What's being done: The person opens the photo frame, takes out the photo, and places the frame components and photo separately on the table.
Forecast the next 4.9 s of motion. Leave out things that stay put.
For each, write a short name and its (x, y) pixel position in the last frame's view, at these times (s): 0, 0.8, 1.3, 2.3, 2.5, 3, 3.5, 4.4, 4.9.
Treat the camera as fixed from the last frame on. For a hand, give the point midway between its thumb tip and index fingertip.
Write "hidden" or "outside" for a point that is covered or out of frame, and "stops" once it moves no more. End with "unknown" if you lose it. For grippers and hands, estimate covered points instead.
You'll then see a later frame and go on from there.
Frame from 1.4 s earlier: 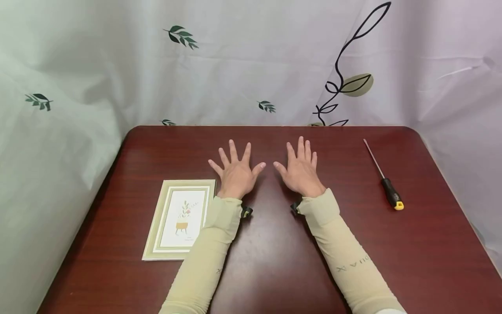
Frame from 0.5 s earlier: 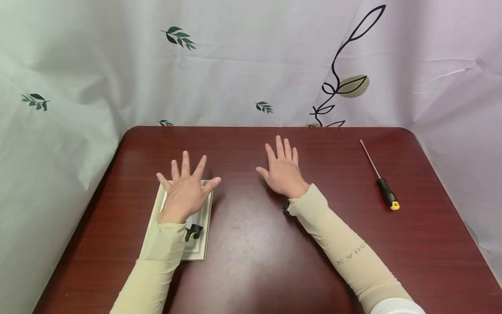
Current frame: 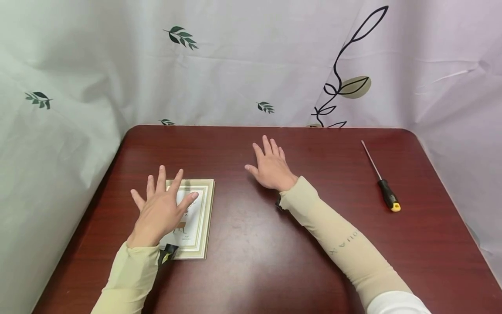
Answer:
cream photo frame: (180, 218) (180, 218) (180, 218) (180, 217) (180, 217) (182, 212) (186, 204) (201, 192) (209, 186)
left hand: (183, 182) (155, 203) (145, 228) (152, 243) (153, 243) (155, 237) (157, 229) (171, 219) (179, 213)
right hand: (246, 154) (211, 159) (198, 177) (195, 187) (194, 188) (194, 178) (199, 168) (212, 160) (221, 156)

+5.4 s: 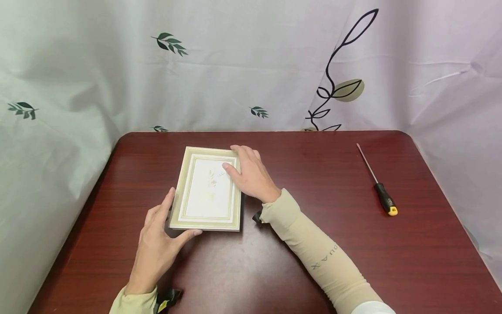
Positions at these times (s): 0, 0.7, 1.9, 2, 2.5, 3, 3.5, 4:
cream photo frame: (209, 187) (221, 183) (233, 179) (234, 179) (237, 177) (239, 176) (243, 174) (244, 174)
left hand: (180, 214) (191, 205) (204, 198) (207, 197) (216, 196) (221, 196) (230, 200) (233, 202)
right hand: (224, 155) (236, 151) (242, 147) (242, 147) (244, 147) (246, 145) (250, 141) (251, 141)

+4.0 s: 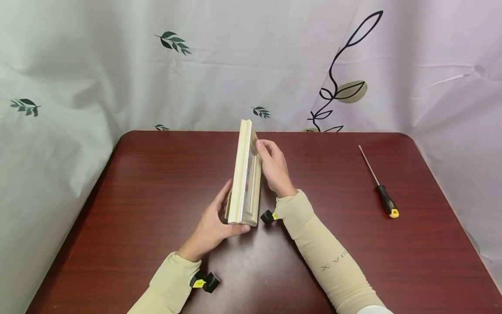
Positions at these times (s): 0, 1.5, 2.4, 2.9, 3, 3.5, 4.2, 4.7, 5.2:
cream photo frame: (246, 174) (253, 175) (256, 174) (257, 171) (258, 171) (261, 171) (264, 169) (268, 167) (272, 166)
left hand: (235, 202) (238, 206) (240, 203) (240, 200) (240, 200) (239, 198) (238, 194) (239, 192) (244, 189)
right hand: (253, 141) (261, 132) (264, 131) (267, 127) (269, 126) (276, 122) (282, 124) (289, 126) (294, 129)

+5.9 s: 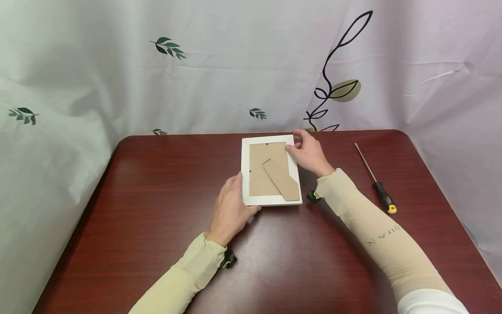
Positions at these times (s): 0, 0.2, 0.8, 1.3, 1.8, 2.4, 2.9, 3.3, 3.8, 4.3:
left hand: (245, 190) (247, 190) (249, 193) (252, 196) (253, 192) (251, 174) stops
right hand: (288, 137) (287, 140) (287, 146) (287, 148) (287, 150) (325, 168) (364, 184) (374, 185) (378, 186) (383, 198)

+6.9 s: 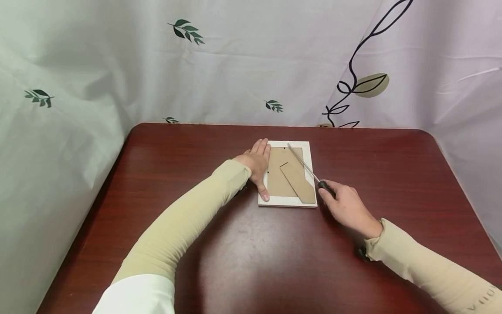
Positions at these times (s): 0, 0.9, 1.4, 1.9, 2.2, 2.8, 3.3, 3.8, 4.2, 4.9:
right hand: (319, 186) (313, 197) stops

